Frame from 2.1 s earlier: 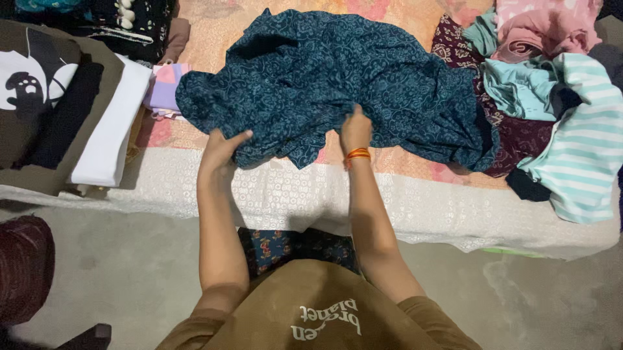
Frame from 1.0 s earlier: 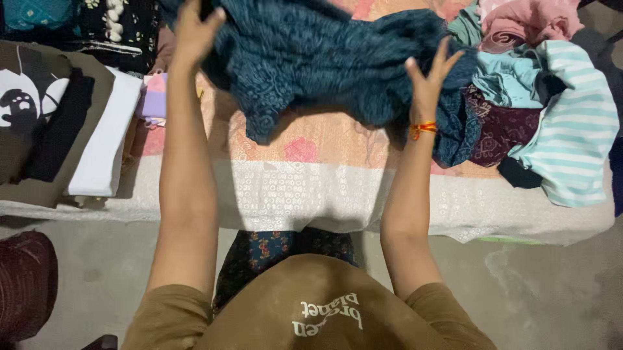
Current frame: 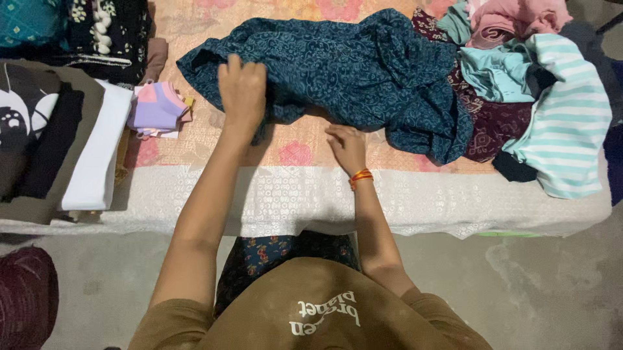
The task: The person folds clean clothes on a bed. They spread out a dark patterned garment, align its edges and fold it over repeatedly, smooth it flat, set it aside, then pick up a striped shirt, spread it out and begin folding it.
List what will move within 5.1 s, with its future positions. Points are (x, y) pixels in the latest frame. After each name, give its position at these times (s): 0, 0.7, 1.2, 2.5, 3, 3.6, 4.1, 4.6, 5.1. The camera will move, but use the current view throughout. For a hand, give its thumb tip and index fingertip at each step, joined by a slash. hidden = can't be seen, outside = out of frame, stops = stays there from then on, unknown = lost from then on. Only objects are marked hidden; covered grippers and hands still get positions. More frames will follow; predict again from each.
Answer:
dark teal floral-patterned garment: (331, 76) (292, 61) (291, 80) (295, 92) (298, 93) (294, 112) (290, 110) stops
left hand: (258, 76)/(260, 73) outside unknown
right hand: (328, 137)/(329, 127) (409, 73)/(410, 56) (406, 50)/(412, 39) (323, 110)/(321, 100) (322, 104)/(331, 88) (368, 104)/(389, 92) (323, 122)/(336, 81) (334, 127)/(327, 101) (381, 131)/(372, 129)

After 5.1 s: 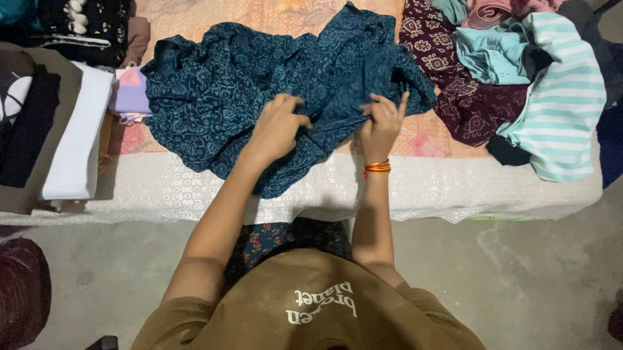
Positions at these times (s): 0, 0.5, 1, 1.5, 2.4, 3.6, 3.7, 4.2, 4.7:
dark teal floral-patterned garment: (282, 92) (286, 91) (282, 92) (283, 100) (281, 96) (296, 85) (294, 85) (285, 94) (282, 91)
left hand: (295, 131)/(309, 128) (282, 108)/(285, 99) (282, 125)/(280, 119) (239, 117)/(238, 117) (171, 91)/(175, 105) (170, 80)/(157, 70) (152, 78)/(142, 61) (144, 89)/(154, 83) (145, 101)/(148, 88)
right hand: (375, 116)/(366, 114) (389, 110)/(384, 99) (320, 95)/(331, 90) (371, 103)/(387, 88) (340, 67)/(346, 59) unknown

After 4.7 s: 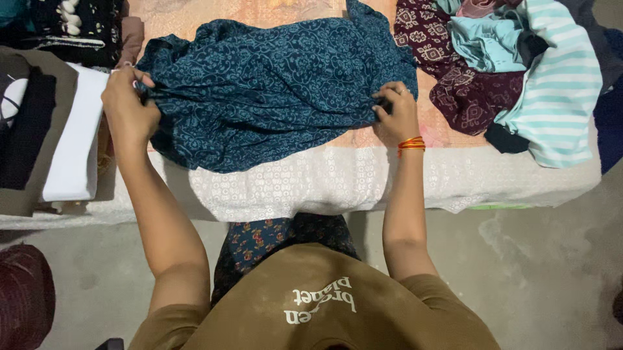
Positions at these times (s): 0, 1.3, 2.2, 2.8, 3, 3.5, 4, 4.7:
dark teal floral-patterned garment: (278, 87) (275, 87) (273, 87) (273, 88) (274, 88) (273, 89) (272, 90) (254, 83)
left hand: (142, 102)/(144, 89) (128, 94)/(136, 86) (127, 92)/(135, 83) (126, 94)/(136, 88) (126, 96)/(135, 89) (126, 94)/(133, 90) (118, 83)/(119, 70) (28, 45)/(32, 37)
right hand: (377, 109)/(376, 97) (391, 101)/(390, 89) (378, 120)/(376, 97) (361, 121)/(358, 110) (355, 125)/(352, 108) (351, 121)/(349, 114) (405, 72)/(403, 68) (367, 140)/(359, 116)

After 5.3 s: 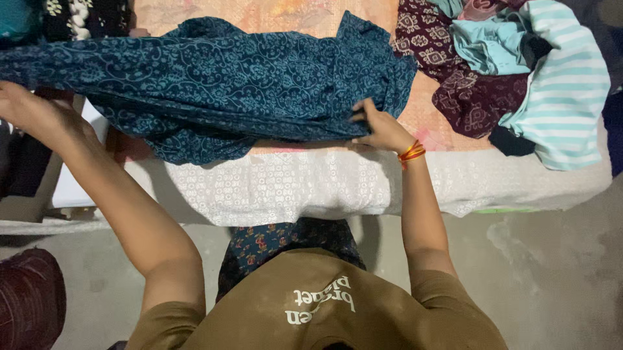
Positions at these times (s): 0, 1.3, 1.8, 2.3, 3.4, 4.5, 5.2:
dark teal floral-patterned garment: (243, 87) (262, 63) (263, 25) outside (205, 43) (208, 41) (209, 37)

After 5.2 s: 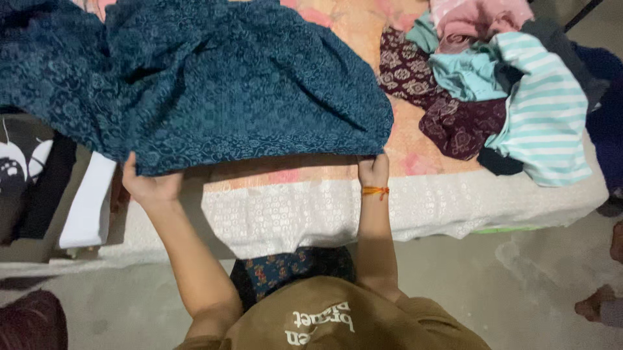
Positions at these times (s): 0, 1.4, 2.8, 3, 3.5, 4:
dark teal floral-patterned garment: (209, 83) outside (282, 70) (280, 77) (277, 88) (253, 92)
left hand: (131, 156)/(145, 131) outside (177, 114)/(181, 109) (148, 126)/(155, 114) (148, 177)/(154, 159) (280, 140)/(281, 133)
right hand: (374, 137)/(370, 127) outside (396, 119)/(404, 103) (394, 129)/(412, 108) (409, 147)/(423, 122) (338, 154)/(337, 122)

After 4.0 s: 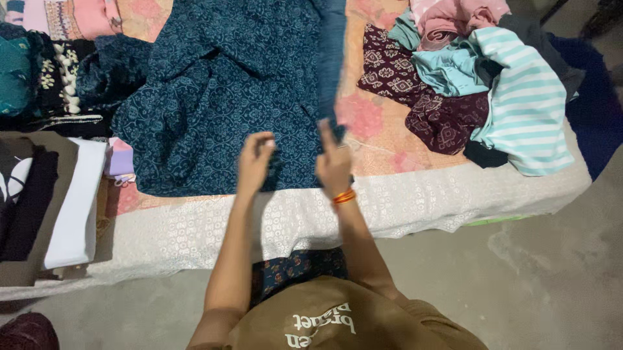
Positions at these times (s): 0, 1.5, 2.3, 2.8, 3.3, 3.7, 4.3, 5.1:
left hand: (268, 143)/(269, 135) (315, 119)/(309, 112) (324, 130)/(322, 122) (342, 162)/(341, 153) (350, 148)/(345, 141) (357, 152)/(354, 144) (344, 165)/(356, 141) (308, 119)/(313, 119)
right hand: (327, 153)/(325, 121) (321, 171)/(343, 133) (337, 147)/(352, 127) (350, 141)/(365, 131) (360, 145)/(377, 127) (363, 147)/(372, 126) (366, 168)/(364, 151) (368, 185)/(357, 179)

